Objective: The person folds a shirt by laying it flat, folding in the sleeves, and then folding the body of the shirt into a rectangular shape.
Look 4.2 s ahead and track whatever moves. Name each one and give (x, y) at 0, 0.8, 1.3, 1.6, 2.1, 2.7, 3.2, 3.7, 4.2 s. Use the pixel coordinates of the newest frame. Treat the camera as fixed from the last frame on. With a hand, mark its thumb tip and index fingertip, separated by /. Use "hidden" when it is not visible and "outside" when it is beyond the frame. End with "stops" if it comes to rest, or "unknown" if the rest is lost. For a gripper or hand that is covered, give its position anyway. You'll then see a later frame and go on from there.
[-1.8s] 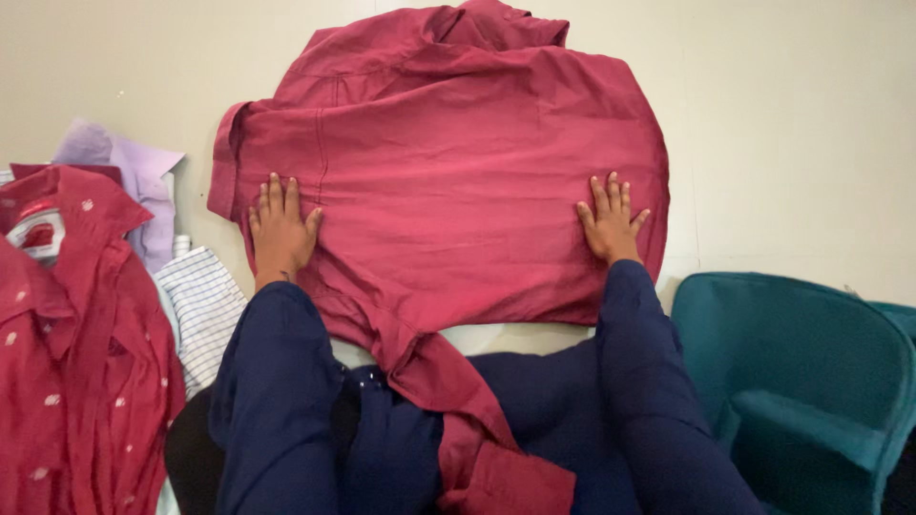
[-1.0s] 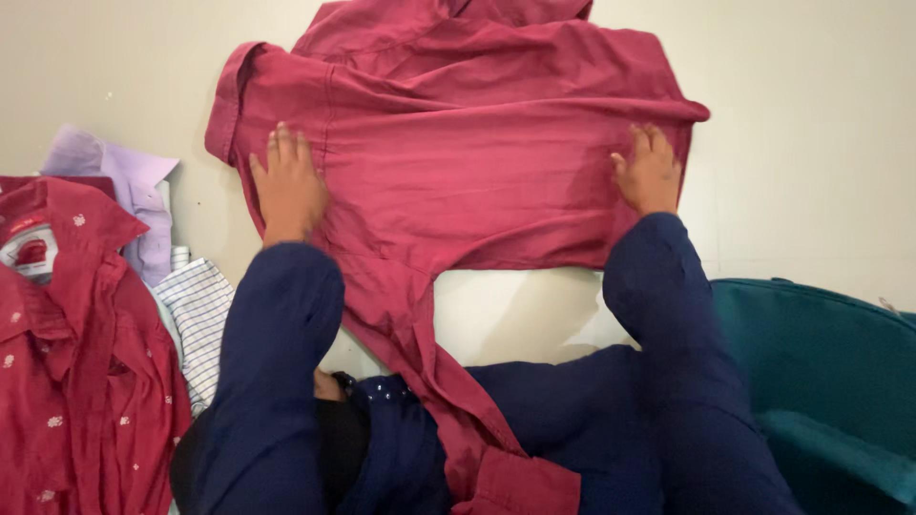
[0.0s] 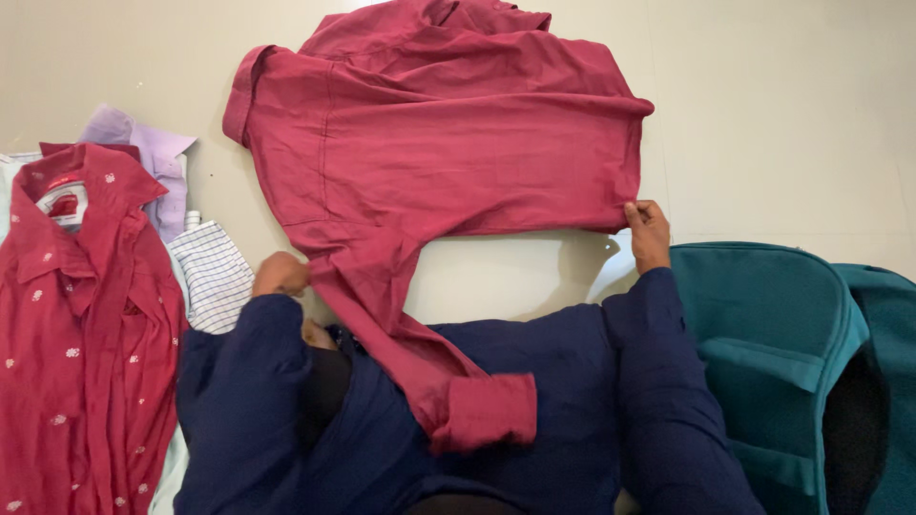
plain red long-sleeved shirt: (437, 146) (439, 149) (445, 151) (443, 158) (444, 157) (450, 159) (450, 152) (450, 143) (447, 142)
left hand: (313, 270)/(298, 286) (376, 283)/(374, 272) (370, 276)/(357, 271) (376, 300)/(370, 288) (378, 304)/(370, 286) (392, 299)/(375, 295) (366, 199)/(344, 179) (344, 200)/(303, 178) (335, 195)/(298, 172)
right hand: (623, 205)/(624, 208) (615, 237)/(616, 235) (629, 246)/(630, 244) (612, 250)/(613, 248) (611, 261)/(614, 264) (622, 259)/(620, 252) (616, 207)/(632, 192) (590, 202)/(618, 187) (581, 195)/(608, 175)

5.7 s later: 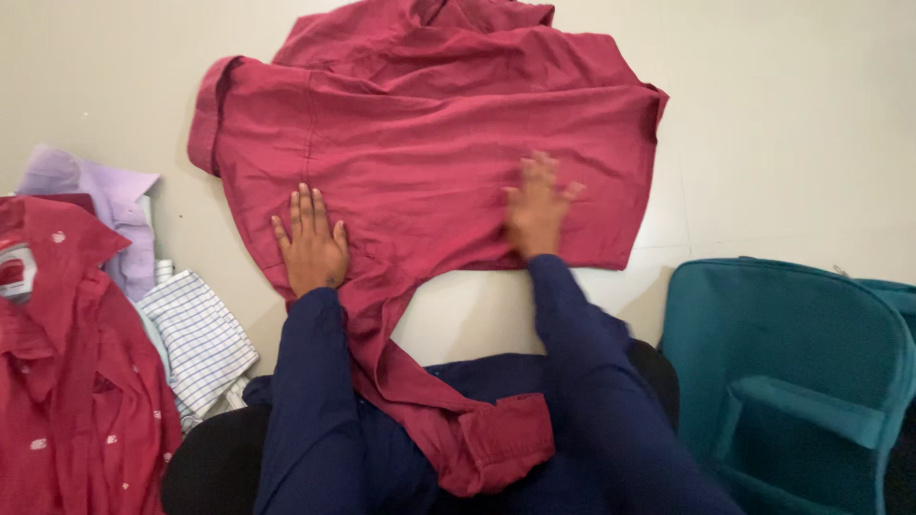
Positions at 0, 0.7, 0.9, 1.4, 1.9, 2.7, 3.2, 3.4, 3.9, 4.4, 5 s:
left hand: (342, 225)/(314, 192) (338, 224)/(310, 191) (339, 223)/(312, 190) (337, 224)/(311, 191) (336, 223)/(308, 190) (333, 226)/(306, 191) (332, 224)/(305, 190) (355, 214)/(341, 173) (365, 192)/(335, 149) (271, 200)/(237, 167) (263, 204)/(232, 170)
right hand: (511, 191)/(529, 160) (528, 204)/(546, 172) (602, 214)/(625, 194) (505, 221)/(532, 193) (595, 220)/(626, 203) (564, 177)/(582, 148) (625, 190)/(652, 170) (548, 193)/(562, 163) (532, 184)/(551, 150) (601, 178)/(627, 158) (333, 190)/(335, 149)

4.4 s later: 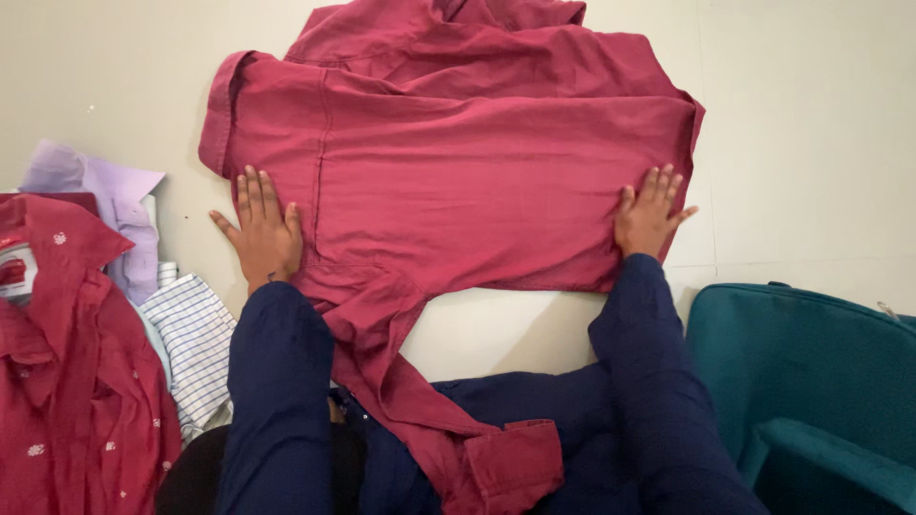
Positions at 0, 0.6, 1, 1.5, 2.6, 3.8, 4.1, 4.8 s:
plain red long-sleeved shirt: (451, 160) (449, 161) (449, 157) (451, 158) (450, 157) (468, 175) (472, 168) (474, 170)
left hand: (294, 205)/(261, 173) (286, 209)/(257, 175) (287, 207)/(258, 174) (287, 206)/(260, 172) (290, 204)/(260, 170) (371, 254)/(332, 234) (371, 255)/(326, 232) (367, 263)/(327, 234)
right hand: (626, 185)/(654, 164) (355, 195)/(357, 154) (519, 166)/(539, 132) (650, 195)/(679, 176) (541, 209)/(572, 176) (646, 295)/(646, 290) (647, 277)/(640, 281) (656, 282)/(651, 283)

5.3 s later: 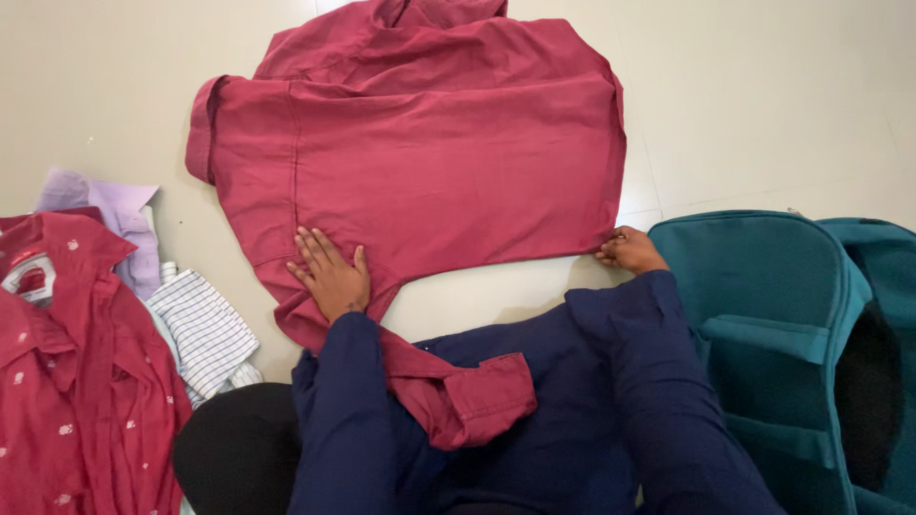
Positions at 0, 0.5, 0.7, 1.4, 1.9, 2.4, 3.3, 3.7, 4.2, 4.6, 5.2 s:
left hand: (361, 246)/(312, 229) (362, 249)/(310, 231) (362, 248)/(310, 229) (360, 245)/(308, 227) (361, 245)/(309, 226) (358, 246)/(308, 227) (354, 247)/(304, 226) (354, 247)/(305, 228) (394, 216)/(362, 187) (325, 231)/(277, 211) (313, 234)/(267, 214)
right hand: (601, 244)/(600, 235) (608, 251)/(606, 244) (627, 229)/(629, 221) (412, 233)/(425, 198) (554, 209)/(585, 198) (530, 199)/(555, 179) (593, 207)/(626, 208) (558, 202)/(586, 186) stops

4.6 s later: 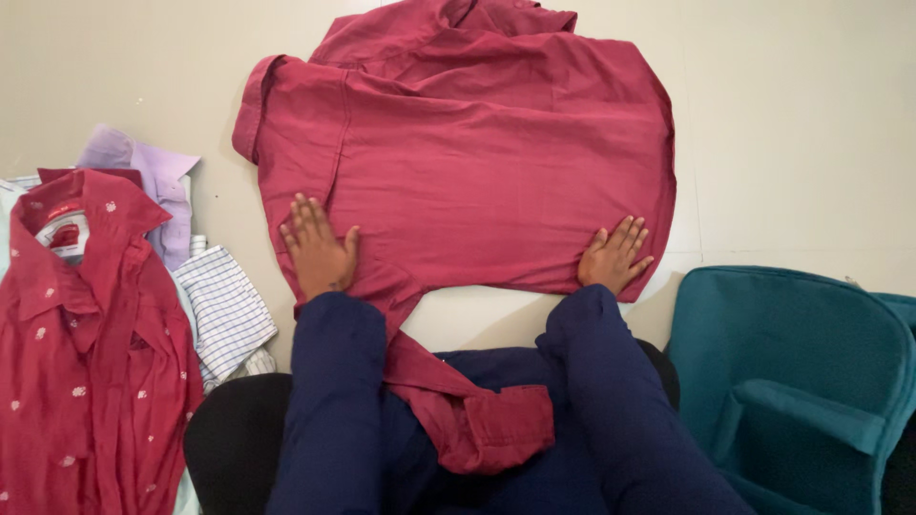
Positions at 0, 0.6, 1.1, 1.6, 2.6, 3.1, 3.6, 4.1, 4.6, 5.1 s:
plain red long-sleeved shirt: (458, 159) (458, 158) (462, 163) (464, 165) (468, 196) (471, 190) (458, 147) stops
left hand: (356, 226)/(310, 198) (343, 227)/(299, 200) (311, 257)/(283, 253) (312, 306)/(296, 320) (283, 362)/(293, 354) (271, 261)/(274, 271) (275, 144)/(274, 162) (263, 146)/(265, 143) (310, 202)/(312, 178) (314, 199)/(300, 165)
right hand: (603, 230)/(631, 218) (603, 226)/(634, 213) (652, 301)/(652, 299) (638, 303)/(640, 303) (652, 340)/(653, 344) (691, 260)/(690, 263) (664, 174)/(662, 177) (668, 163)/(675, 160) (658, 206)/(661, 207) (660, 193)/(665, 200)

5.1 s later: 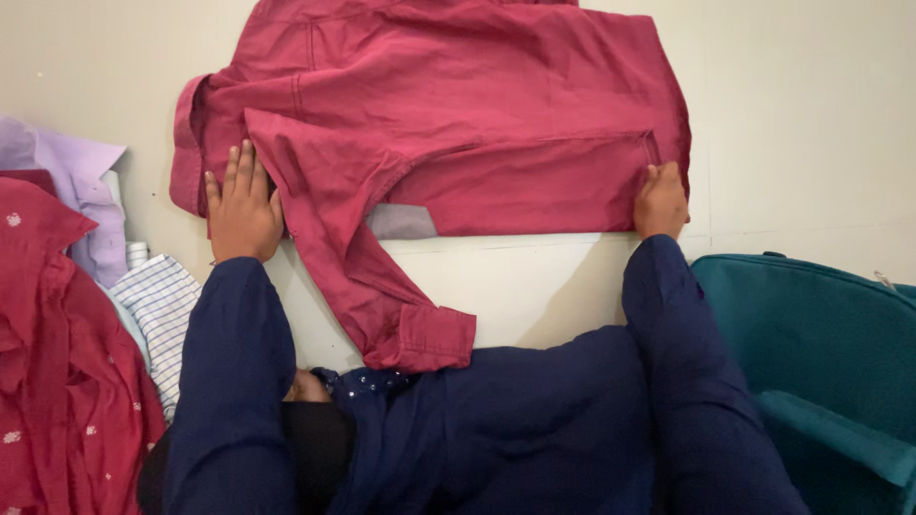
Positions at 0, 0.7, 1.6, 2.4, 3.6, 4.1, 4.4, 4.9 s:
left hand: (279, 193)/(260, 157) (258, 179)/(232, 157) (245, 181)/(229, 165) (273, 187)/(266, 154) (274, 191)/(263, 151) stops
right hand: (652, 167)/(658, 174) (664, 178)/(671, 192) (651, 197)/(665, 201) (648, 141)/(652, 149) (672, 173)/(666, 193) (658, 194)/(670, 209) (660, 188)/(668, 202) (638, 145)/(642, 157)

